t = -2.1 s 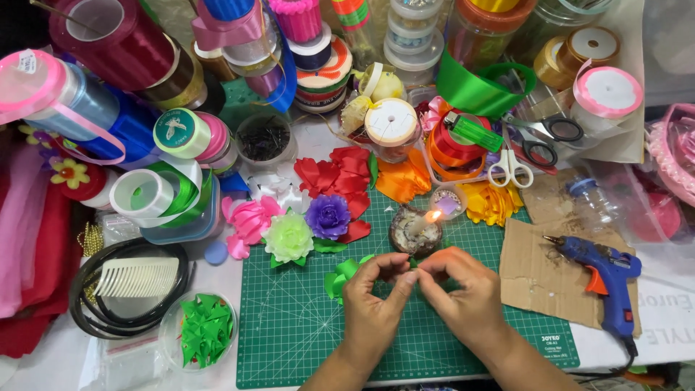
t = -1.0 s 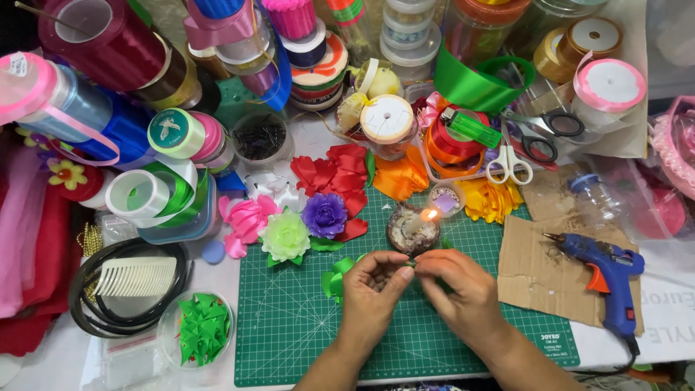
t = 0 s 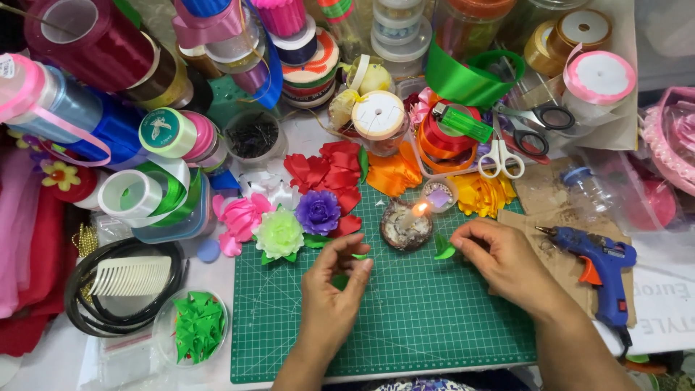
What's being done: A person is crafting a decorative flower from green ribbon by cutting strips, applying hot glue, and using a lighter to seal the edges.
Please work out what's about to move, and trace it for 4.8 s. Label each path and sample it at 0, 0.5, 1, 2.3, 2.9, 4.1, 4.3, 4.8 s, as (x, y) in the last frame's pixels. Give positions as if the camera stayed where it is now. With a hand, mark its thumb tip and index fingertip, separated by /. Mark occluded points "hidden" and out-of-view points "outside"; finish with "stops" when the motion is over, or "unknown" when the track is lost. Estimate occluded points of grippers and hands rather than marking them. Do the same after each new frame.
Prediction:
green ribbon leaf: hidden hidden hidden hidden hidden (406, 262) (410, 262) (426, 253)
left hand: (369, 263)/(364, 239) (340, 272)/(340, 265) (363, 261)/(353, 256) (360, 268)/(356, 259) (359, 258)/(354, 259) (400, 257)/(398, 247) (402, 265)/(394, 244) (417, 265)/(406, 250)
right hand: (455, 241)/(452, 248) (469, 227)/(460, 220) (457, 245)/(450, 233) (459, 244)/(450, 237) (457, 246)/(448, 238) (413, 266)/(408, 264) (420, 261)/(418, 264) (423, 260)/(421, 265)

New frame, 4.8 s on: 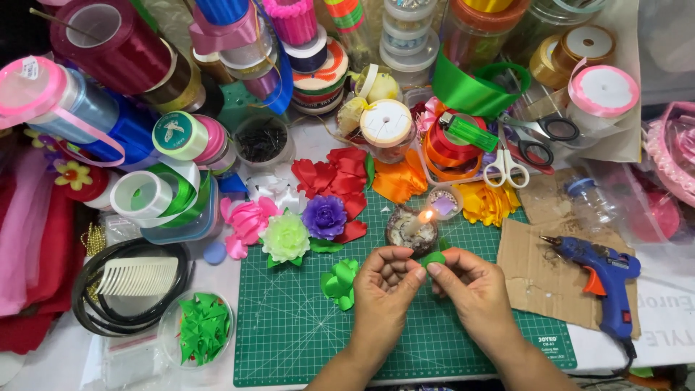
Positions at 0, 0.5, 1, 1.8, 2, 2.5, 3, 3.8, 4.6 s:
green ribbon leaf: (432, 260) (436, 257) (432, 258) (450, 205) (450, 203) (445, 202) (443, 207) (439, 220) (415, 245)
left hand: (423, 271)/(412, 256) (427, 272)/(410, 251) (422, 271)/(406, 251) (380, 267)/(367, 251) (381, 268)/(368, 252) (383, 266)/(372, 251) (383, 266)/(372, 252) (384, 266)/(373, 252) (396, 270)/(378, 246)
right hand: (429, 266)/(427, 272) (436, 262)/(431, 269) (433, 268)/(431, 274) (449, 213)/(450, 219) (448, 210)/(448, 218) (444, 210)/(445, 218) (439, 214)/(441, 221) (437, 227)/(437, 236) (415, 252)/(421, 261)

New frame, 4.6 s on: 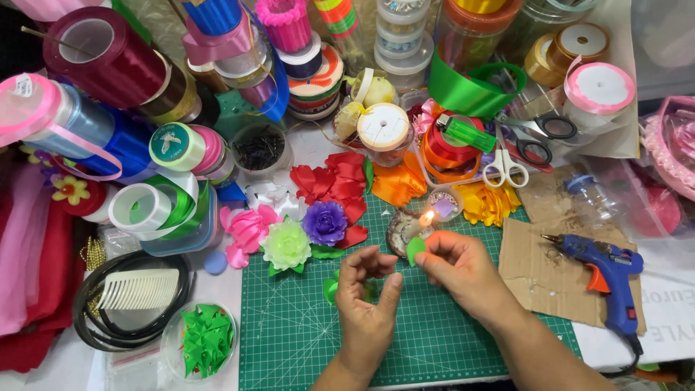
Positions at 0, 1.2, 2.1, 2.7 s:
green ribbon leaf: (416, 250) (415, 264) (446, 213) (441, 219)
right hand: (416, 256)/(422, 265) (413, 273)/(418, 279) (445, 218)/(447, 224) (440, 223)/(443, 228)

